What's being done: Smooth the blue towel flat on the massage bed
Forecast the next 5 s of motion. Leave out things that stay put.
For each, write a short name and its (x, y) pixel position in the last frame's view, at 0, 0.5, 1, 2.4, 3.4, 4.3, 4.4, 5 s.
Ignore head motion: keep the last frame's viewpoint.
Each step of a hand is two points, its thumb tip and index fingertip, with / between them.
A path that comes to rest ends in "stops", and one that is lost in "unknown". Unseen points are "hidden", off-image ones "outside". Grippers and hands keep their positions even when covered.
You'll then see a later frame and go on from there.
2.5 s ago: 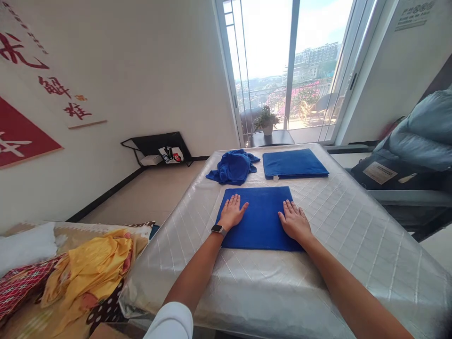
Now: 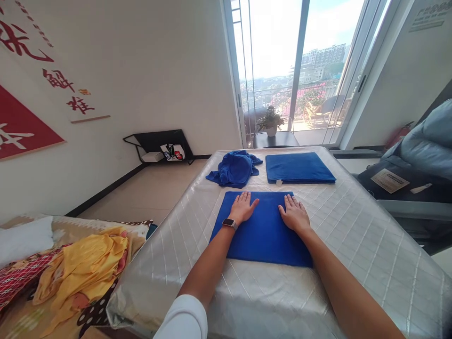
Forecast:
left hand: (258, 200)/(250, 193) (242, 197)/(234, 192) (242, 197)/(234, 191) (263, 198)/(259, 191) (240, 194)/(234, 185) (247, 196)/(241, 190) (242, 196)/(236, 190) (243, 197)/(236, 190)

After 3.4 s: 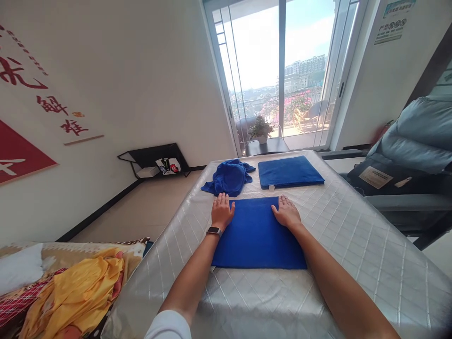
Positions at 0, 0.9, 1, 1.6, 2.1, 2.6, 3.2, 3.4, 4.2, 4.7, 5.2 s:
left hand: (234, 202)/(228, 195) (241, 204)/(235, 199) (237, 205)/(231, 199) (237, 205)/(231, 199) (239, 202)/(233, 197) (284, 205)/(281, 198) (238, 206)/(231, 199) (238, 206)/(231, 200) (243, 206)/(243, 200) (280, 213)/(277, 204) (232, 216)/(225, 209)

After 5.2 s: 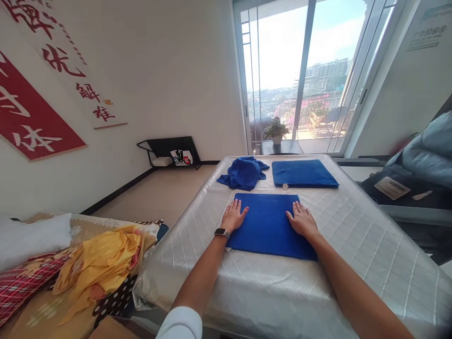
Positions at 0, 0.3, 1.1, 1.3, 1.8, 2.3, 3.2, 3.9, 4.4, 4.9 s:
left hand: (247, 208)/(239, 201) (247, 208)/(240, 201) (260, 213)/(254, 203) (297, 231)/(292, 216) (275, 229)/(269, 215) (251, 228)/(244, 215) (245, 226)/(236, 214) (313, 246)/(307, 227) (243, 236)/(235, 221) (242, 240)/(232, 222)
right hand: (288, 212)/(294, 203) (287, 212)/(294, 203) (288, 224)/(295, 213) (291, 226)/(294, 214) (289, 224)/(294, 213) (290, 225)/(295, 214) (293, 245)/(296, 230) (299, 249)/(295, 232) unknown

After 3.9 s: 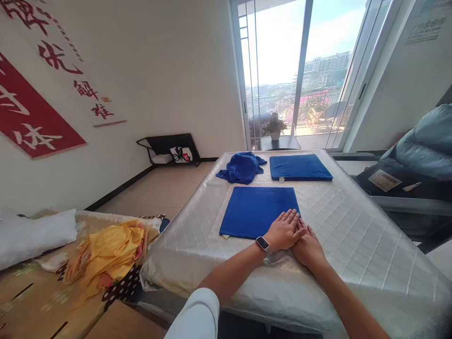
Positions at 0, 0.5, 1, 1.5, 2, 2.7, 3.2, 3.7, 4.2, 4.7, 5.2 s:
left hand: (304, 231)/(300, 215) (240, 225)/(233, 212) (239, 229)/(230, 213) (238, 227)/(228, 213) (301, 215)/(295, 204) (245, 206)/(236, 199) (245, 206)/(237, 198) (243, 206)/(234, 199) (295, 202)/(292, 194) (246, 196)/(237, 190) (247, 196)/(238, 191)

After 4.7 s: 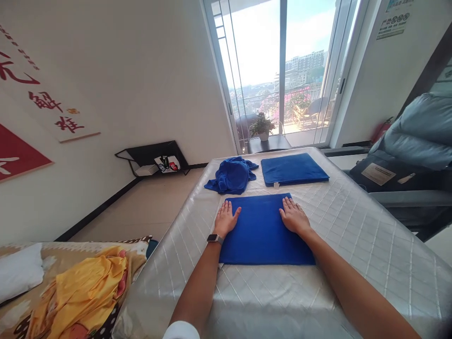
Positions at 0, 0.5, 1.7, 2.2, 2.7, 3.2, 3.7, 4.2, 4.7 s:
left hand: (240, 208)/(229, 202) (241, 209)/(230, 202) (243, 202)/(236, 197) (240, 203)/(232, 197) (278, 208)/(273, 200) (250, 211)/(242, 203) (238, 211)/(228, 205) (299, 226)/(291, 214) (235, 240)/(228, 225)
right hand: (281, 210)/(284, 200) (279, 202)/(282, 194) (280, 203)/(282, 194) (281, 203)/(283, 194) (283, 215)/(284, 203) (281, 214)/(285, 203) (285, 221)/(286, 209) (289, 234)/(286, 218) (284, 231)/(287, 217)

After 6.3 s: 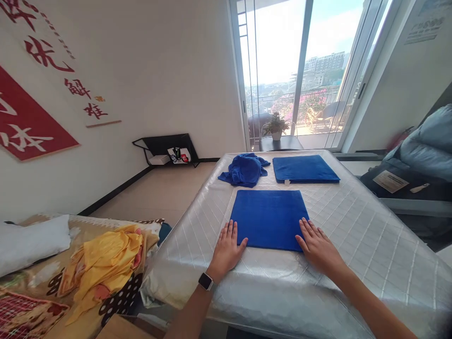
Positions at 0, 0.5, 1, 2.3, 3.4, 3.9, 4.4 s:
left hand: (248, 238)/(238, 221) (275, 224)/(266, 209) (268, 213)/(260, 203) (293, 211)/(288, 200) (267, 194)/(262, 187) (279, 197)/(273, 191) (252, 194)/(245, 189)
right hand: (297, 238)/(299, 223) (291, 219)/(295, 207) (292, 218)/(295, 207) (290, 200)/(293, 192) stops

